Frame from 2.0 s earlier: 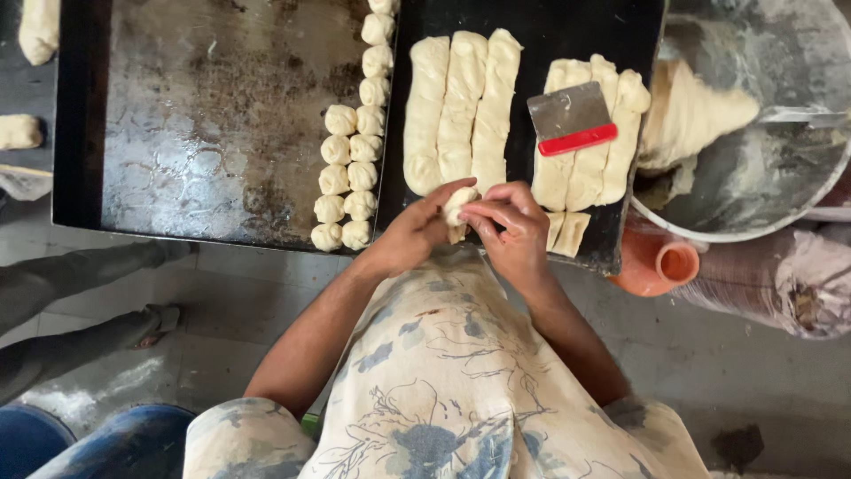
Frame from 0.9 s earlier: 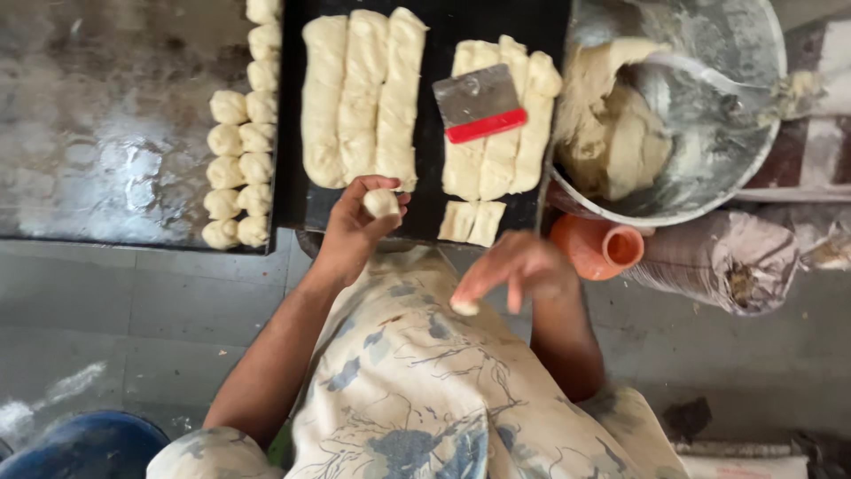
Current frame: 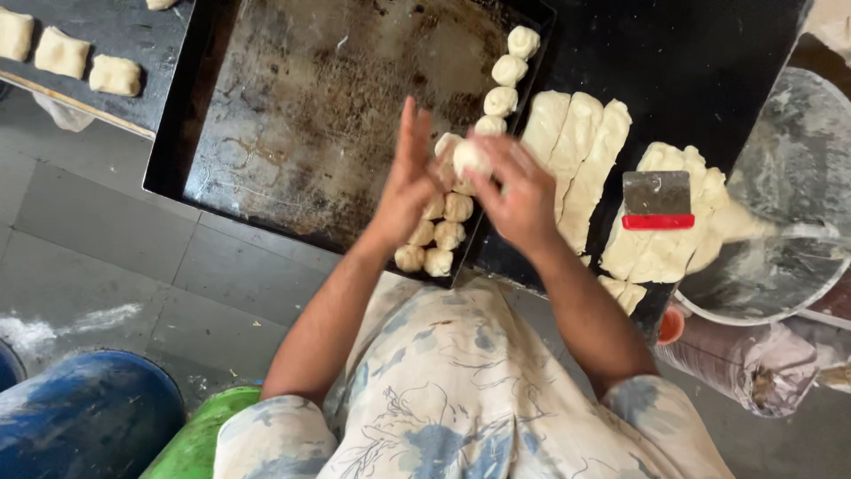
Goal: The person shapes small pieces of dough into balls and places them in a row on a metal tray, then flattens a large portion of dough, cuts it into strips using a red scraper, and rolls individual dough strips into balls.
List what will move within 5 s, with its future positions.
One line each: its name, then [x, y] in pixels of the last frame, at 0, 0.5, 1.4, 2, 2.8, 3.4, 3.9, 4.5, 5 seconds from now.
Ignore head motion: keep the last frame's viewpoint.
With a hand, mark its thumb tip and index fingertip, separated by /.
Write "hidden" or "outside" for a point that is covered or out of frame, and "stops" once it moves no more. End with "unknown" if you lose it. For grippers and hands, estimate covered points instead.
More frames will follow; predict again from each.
small dough piece: [471, 158] [415, 89] stops
small dough piece: [612, 287] [573, 280] [510, 267] [532, 272] [547, 291] [556, 281] [567, 287] [506, 254] [440, 201]
left hand: [437, 191]/[413, 114] [492, 167]/[476, 110] [498, 256]/[500, 243] [515, 268]/[525, 255] [519, 289]/[532, 278] [519, 277]/[534, 258] [522, 279]/[554, 255] [496, 251]/[514, 231] [450, 216]/[436, 143]
right hand: [468, 169]/[471, 138] [581, 206]/[587, 191] [518, 261]/[527, 242] [524, 263]/[532, 242] [592, 257]/[603, 250] [592, 247]/[597, 244] [544, 273]/[564, 256] [489, 272]/[492, 263] [444, 223]/[439, 193]

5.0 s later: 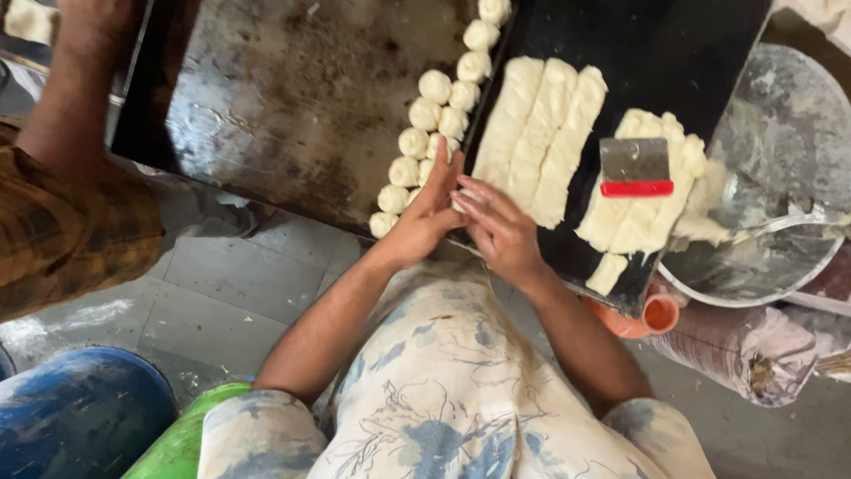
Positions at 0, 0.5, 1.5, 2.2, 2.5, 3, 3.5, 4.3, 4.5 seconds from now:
small dough piece: [456, 200] [428, 56] stops
small dough piece: [606, 274] [606, 274] [513, 275] [520, 267] [510, 272] [491, 246] [495, 247] [495, 253] [471, 243]
left hand: [462, 212]/[446, 140] [451, 108]/[445, 77] [509, 263]/[519, 249] [497, 263]/[509, 251] [502, 262]/[518, 256] [487, 252]/[498, 237] [482, 250]/[496, 219] [491, 259]/[512, 228] [463, 248]/[488, 226]
right hand: [456, 219]/[452, 190] [503, 57]/[508, 26] [513, 268]/[516, 255] [505, 266]/[512, 244] [514, 260]/[522, 246] [483, 276]/[489, 269] [595, 212]/[603, 208] [537, 266]/[545, 252] [465, 256]/[470, 246]

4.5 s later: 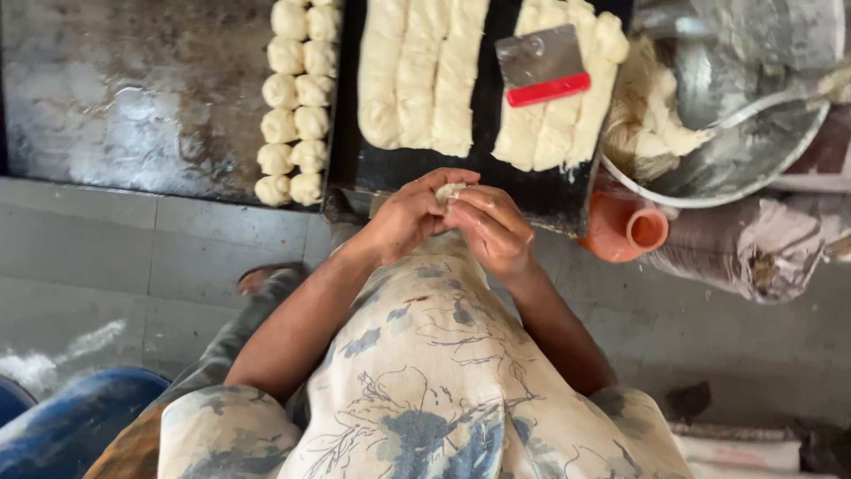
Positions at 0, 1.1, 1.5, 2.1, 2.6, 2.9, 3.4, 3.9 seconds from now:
small dough piece: [451, 193] outside outside stops
long dough strip: [380, 67] [380, 67] [407, 57] [396, 107] [473, 156] [508, 191] [493, 168] [497, 150]
left hand: [449, 203]/[472, 176] [324, 20]/outside [335, 49]/[334, 20] [382, 116]/[347, 47] [378, 157]/[391, 136] [443, 180]/[448, 178] [426, 166]/[418, 169] [412, 162]/[414, 140]
right hand: [450, 210]/[451, 197] outside outside [420, 138]/[409, 97] [546, 187]/[570, 146] [558, 199]/[567, 180] [481, 204]/[510, 166] [422, 195]/[451, 151]

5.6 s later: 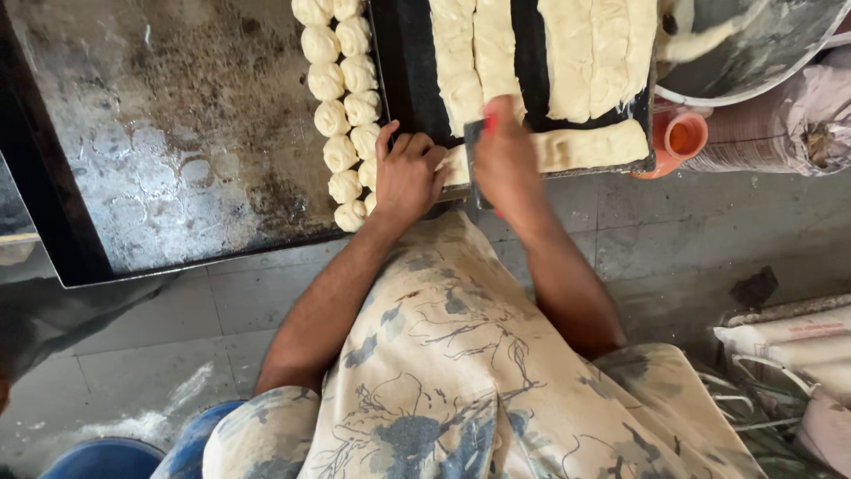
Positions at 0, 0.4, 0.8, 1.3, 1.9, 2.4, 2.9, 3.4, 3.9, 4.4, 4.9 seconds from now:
metal dough scraper with red handle: [477, 157] [523, 158] [633, 159] [724, 140] [590, 10] [590, 10] [590, 10] outside [498, 62] [469, 68] [513, 32]
small dough piece: hidden hidden hidden hidden [618, 141] [677, 123] [475, 138] [437, 94] [445, 100] [449, 106] [440, 130]
left hand: [446, 166]/[444, 154] [445, 168]/[445, 157] [443, 165]/[442, 154] [423, 165]/[417, 156] [424, 162]/[418, 142] [472, 176]/[463, 130] [490, 145]/[479, 117] [437, 93]/[425, 70] [437, 122]/[434, 74] [446, 121]/[446, 97] [446, 144]/[437, 125]
right hand: [488, 132]/[495, 105] [543, 133]/[549, 99] [624, 116]/[646, 90] [724, 106]/[774, 81] [634, 88]/[643, 65] [663, 138]/[681, 113] [554, 65]/[562, 39] outside [509, 59]/[523, 7] [475, 85]/[488, 22] outside

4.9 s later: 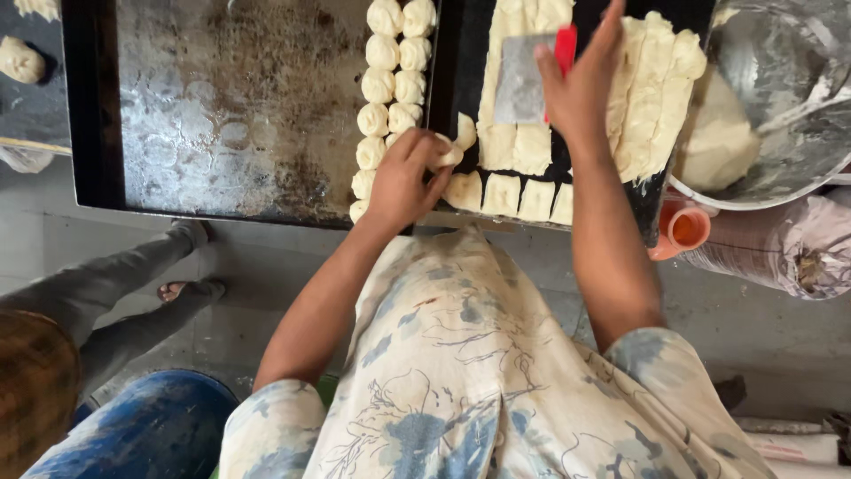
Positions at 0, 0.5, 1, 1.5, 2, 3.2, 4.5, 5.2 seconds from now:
metal dough scraper with red handle: [532, 76] [573, 70] stops
small dough piece: [445, 152] [465, 199] [462, 197] [484, 206] [486, 200] [503, 181] outside hidden
small dough piece: [463, 190] [463, 190] [463, 190] [463, 190] [463, 190] [463, 190] [463, 190] [518, 178]
left hand: [448, 167]/[443, 147] [479, 216]/[456, 143] [466, 196]/[480, 179] [475, 220]/[487, 199] [482, 206]/[501, 181] [502, 180]/[506, 152] [419, 88]/[418, 60] [481, 162]/[483, 141]
right hand: [541, 47]/outside [477, 203]/[471, 187] [472, 216]/[482, 196] [495, 213]/[498, 190] [491, 207]/[503, 196] [623, 234]/[614, 233] outside [504, 197]/[506, 179]

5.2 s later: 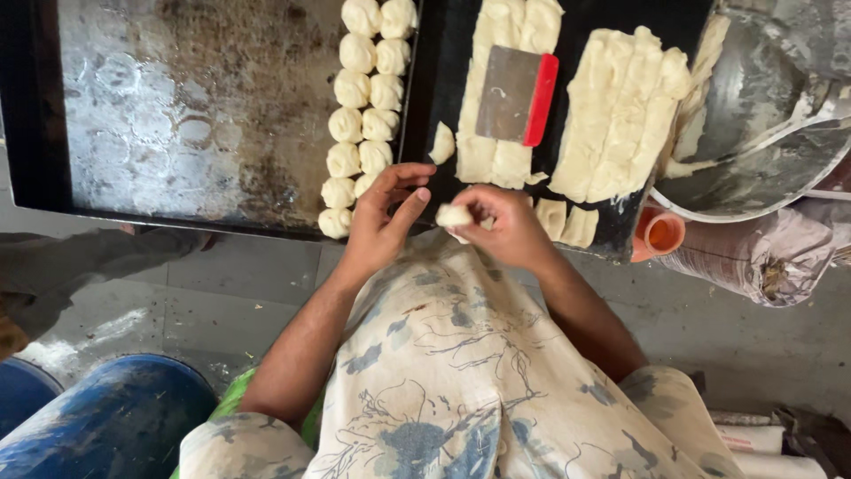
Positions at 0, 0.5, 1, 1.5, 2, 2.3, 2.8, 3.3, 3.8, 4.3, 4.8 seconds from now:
small dough piece: [455, 217] [463, 232] [475, 233] [450, 241] [432, 233] [383, 225] [347, 224] [315, 224] [285, 223] stops
small dough piece: [491, 200] [491, 200] [491, 200] [491, 200] [491, 200] [491, 200] [491, 200] [480, 210] [434, 236] [441, 224] [439, 213]
left hand: [423, 194]/[427, 172] [461, 225]/[470, 183] [471, 236]/[479, 214] [447, 231]/[468, 209] [428, 245]/[461, 215] [402, 234]/[386, 157] [328, 217]/[309, 168] [370, 217]/[359, 177] [445, 235]/[450, 187] [422, 214]/[441, 200] [438, 219]/[448, 193]
right hand: [452, 227]/[454, 208] [477, 220]/[475, 201] [473, 225]/[474, 190] [460, 216]/[462, 206] [435, 241]/[435, 226] [397, 250]/[383, 208] [359, 219]/[335, 205] [483, 227]/[482, 184] [445, 243]/[436, 226] [432, 225]/[436, 209] [450, 213]/[449, 198]

